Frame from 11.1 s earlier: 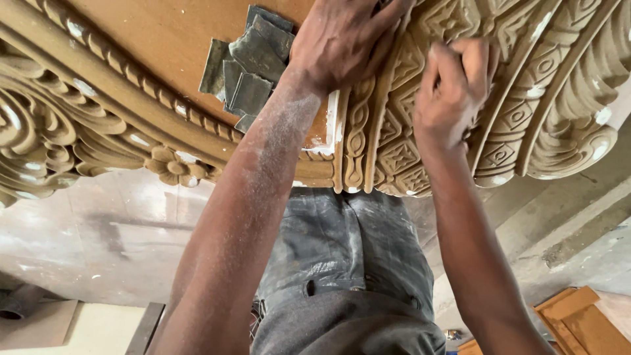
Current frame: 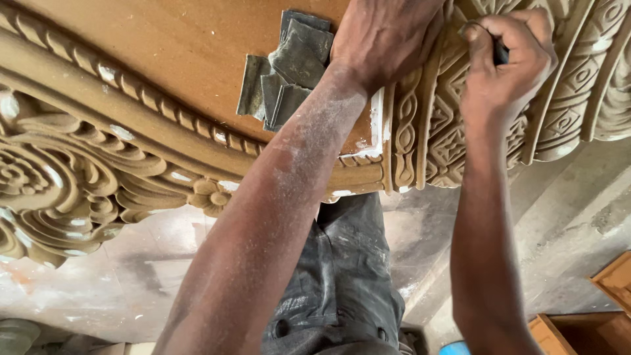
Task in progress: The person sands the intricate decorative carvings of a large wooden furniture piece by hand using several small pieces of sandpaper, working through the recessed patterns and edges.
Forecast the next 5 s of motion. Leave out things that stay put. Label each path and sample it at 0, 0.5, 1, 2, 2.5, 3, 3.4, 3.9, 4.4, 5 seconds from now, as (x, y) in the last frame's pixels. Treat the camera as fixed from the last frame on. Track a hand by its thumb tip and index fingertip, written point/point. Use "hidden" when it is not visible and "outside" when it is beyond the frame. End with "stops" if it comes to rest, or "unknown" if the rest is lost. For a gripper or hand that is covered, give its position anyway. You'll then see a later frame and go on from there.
small folded dark sandpaper piece: (493, 45) (501, 75) (509, 102) (382, 138) (369, 139) (380, 134) (395, 125) (409, 105) (405, 104) (415, 96)
right hand: (484, 30)/(477, 26) (468, 44)/(458, 54) (496, 78)/(494, 81) (385, 140)/(377, 122) (368, 145)/(365, 126) (377, 143)/(378, 121) (390, 126)/(398, 112) (405, 108)/(410, 85) (399, 106)/(405, 81) (410, 101)/(415, 79)

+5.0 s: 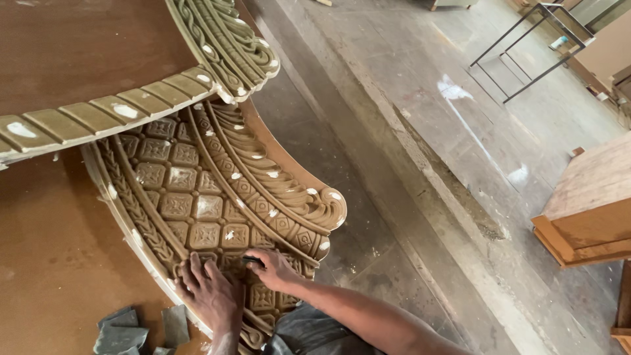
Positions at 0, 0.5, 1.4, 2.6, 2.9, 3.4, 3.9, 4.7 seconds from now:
small folded dark sandpaper piece: (251, 260) (251, 261) (245, 259) (254, 253) (254, 250) (248, 251) (247, 250) (215, 230)
left hand: (222, 271)/(209, 264) (248, 268)/(215, 265) (230, 275)/(211, 258) (244, 275)/(219, 255) (247, 275)/(218, 253) (242, 269)/(216, 252) (240, 271)/(214, 251) (230, 254)/(209, 238)
right hand: (249, 265)/(246, 253) (250, 270)/(243, 255) (244, 267)/(237, 253) (245, 257)/(244, 250) (245, 256)/(245, 246) (245, 246)/(241, 244) (243, 245)/(240, 244) (218, 237)/(211, 220)

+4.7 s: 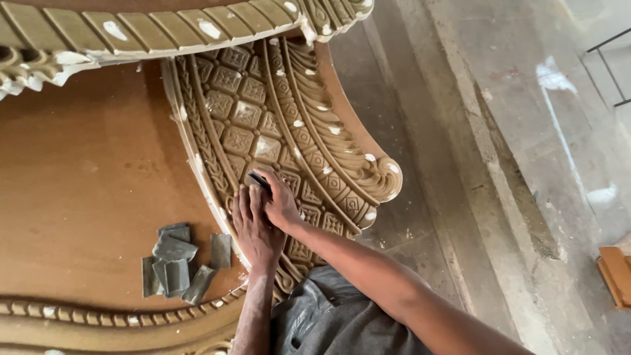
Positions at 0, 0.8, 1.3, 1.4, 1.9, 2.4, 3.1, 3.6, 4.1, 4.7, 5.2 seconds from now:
small folded dark sandpaper piece: (258, 180) (241, 170) (241, 177) (241, 177) (241, 177) (241, 177) (245, 182) (246, 180) (247, 183) (247, 183) (242, 183)
left hand: (271, 206)/(253, 186) (253, 185)/(242, 170) (250, 186)/(248, 181) (250, 184)/(248, 180) (249, 185)/(245, 177) (248, 186)/(245, 176) (246, 191)/(245, 181) (242, 184)/(225, 171) (242, 185)/(234, 172) (243, 185)/(232, 174) (247, 183)/(232, 174)
right hand: (260, 188)/(255, 169) (250, 179)/(242, 163) (254, 190)/(240, 170) (257, 190)/(241, 171) (257, 190)/(240, 170) (256, 189)/(240, 171) (250, 191)/(242, 179) (249, 191)/(244, 179) (251, 195)/(243, 181) (251, 194)/(240, 181) (248, 194)/(237, 177)

